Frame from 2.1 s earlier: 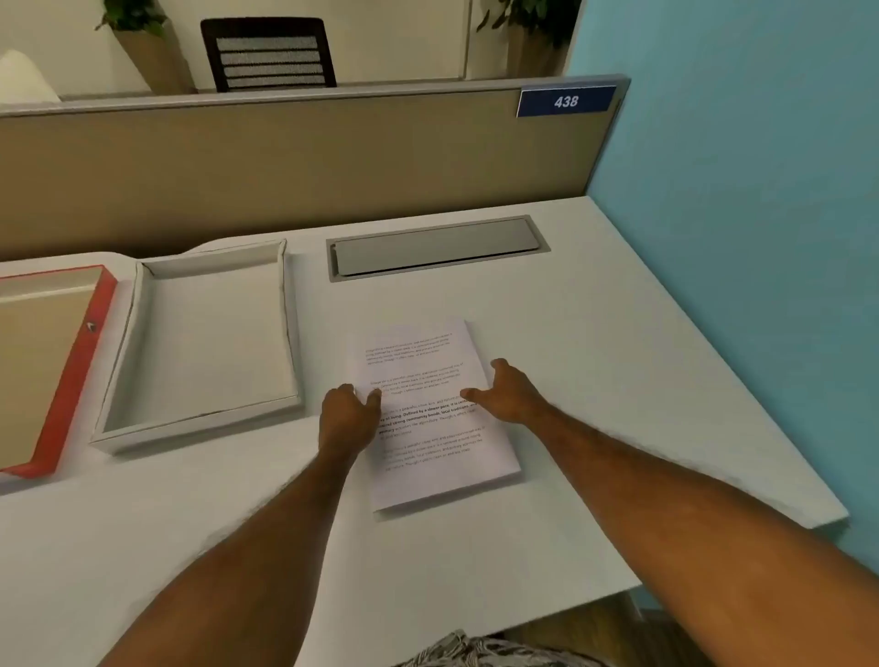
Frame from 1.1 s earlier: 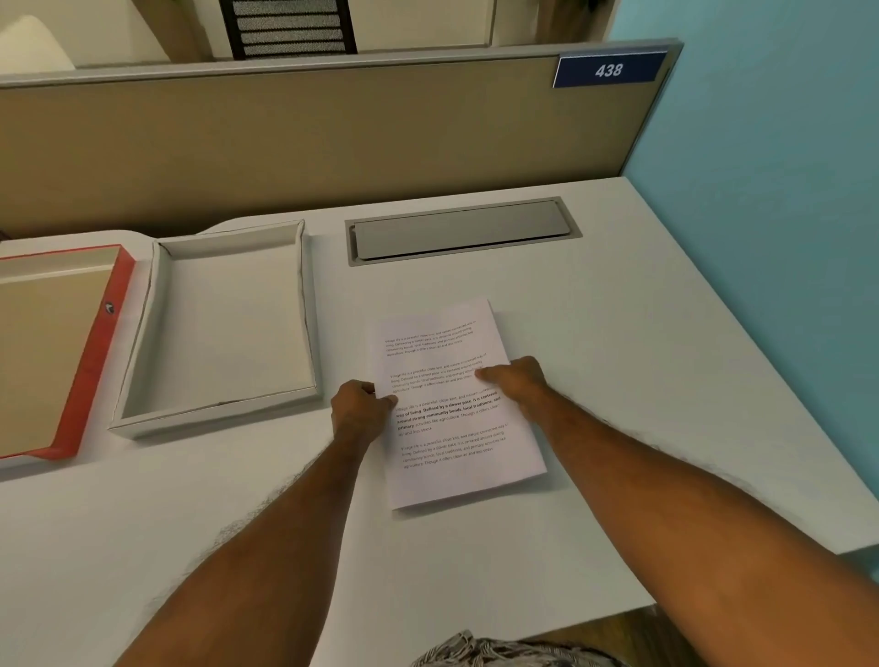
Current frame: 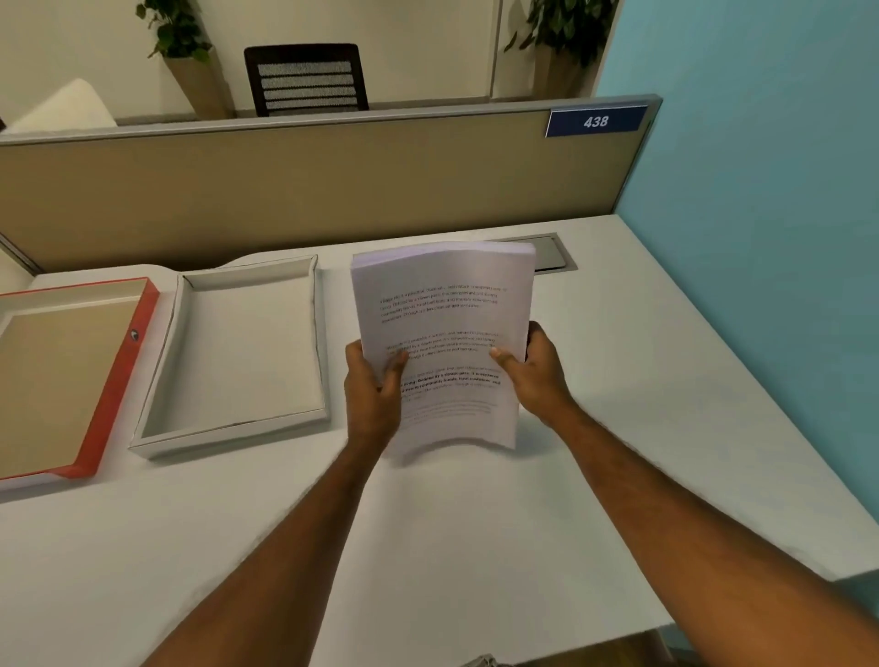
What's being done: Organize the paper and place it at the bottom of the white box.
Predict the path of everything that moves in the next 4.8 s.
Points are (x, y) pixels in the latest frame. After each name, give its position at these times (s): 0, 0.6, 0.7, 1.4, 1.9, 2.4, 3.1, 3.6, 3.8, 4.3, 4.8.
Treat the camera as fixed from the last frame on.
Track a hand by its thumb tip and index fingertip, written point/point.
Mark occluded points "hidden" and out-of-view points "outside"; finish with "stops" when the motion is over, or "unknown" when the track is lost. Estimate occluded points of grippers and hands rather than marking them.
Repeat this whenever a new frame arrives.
stack of printed paper: (446, 351) (438, 362) (438, 362) (436, 358) (439, 355) (386, 311) (255, 346) (224, 329) (224, 333) (233, 338) (214, 341)
left hand: (402, 351)/(380, 342) (371, 317)/(366, 310) (354, 277)/(367, 296) (375, 357)/(369, 339) (386, 386)/(371, 365) (333, 341)/(322, 336) (206, 354)/(202, 360) (181, 331)/(176, 338) (190, 337)/(179, 341) (202, 359)/(195, 357) (211, 359)/(188, 343)
right hand: (489, 348)/(501, 328) (485, 300)/(505, 290) (488, 270)/(505, 279) (490, 351)/(502, 335) (489, 380)/(498, 356) (447, 328)/(454, 321) (318, 335)/(328, 338) (275, 319)/(288, 324) (274, 324)/(286, 331) (260, 343)/(277, 330) (247, 352)/(272, 327)

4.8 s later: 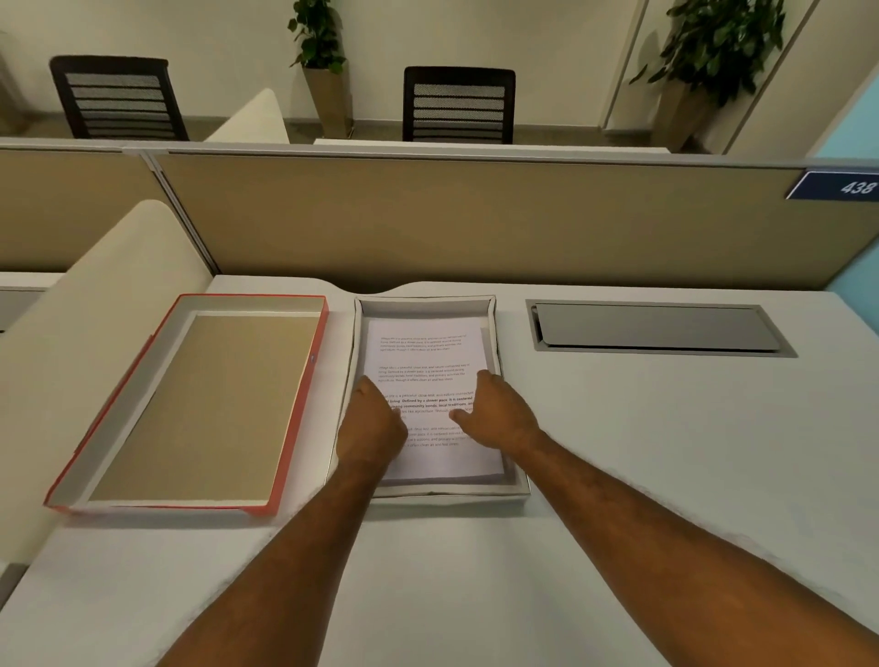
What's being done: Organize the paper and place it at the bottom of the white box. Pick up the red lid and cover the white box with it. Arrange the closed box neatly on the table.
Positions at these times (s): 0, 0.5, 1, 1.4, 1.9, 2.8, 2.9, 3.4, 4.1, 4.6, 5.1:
red box lid: (210, 399) (210, 399) (222, 397) (222, 397) (218, 368) (296, 330) (307, 324) (367, 327) (421, 359) (424, 377) (425, 379)
left hand: (404, 412)/(381, 389) (335, 442)/(286, 405) (164, 487)/(66, 483) (164, 497)/(37, 489) (129, 432)/(51, 438) (279, 404)/(221, 357) (258, 397)/(229, 369) (261, 418)/(269, 418) (322, 469)/(317, 443) (328, 474)/(321, 453) (336, 466)/(327, 448)
right hand: (447, 415)/(467, 387) (360, 462)/(393, 410) (225, 500)/(283, 446) (231, 497)/(269, 460) (268, 471)/(276, 440) (178, 334)/(265, 274) (211, 315)/(287, 270) (408, 305)/(415, 302) (503, 472)/(508, 423) (500, 467)/(504, 433) (501, 454)/(506, 428)

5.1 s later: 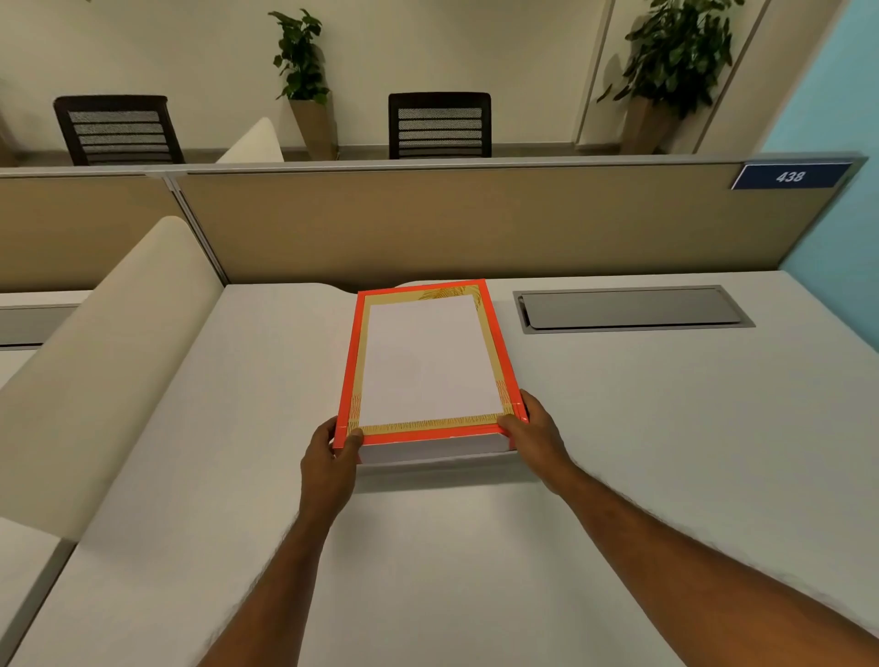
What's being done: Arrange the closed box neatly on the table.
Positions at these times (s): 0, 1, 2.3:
left hand: (356, 431)/(346, 419) (396, 349)/(378, 332) (409, 395)/(391, 369)
right hand: (499, 412)/(502, 392) (467, 331)/(478, 307) (466, 394)/(481, 361)

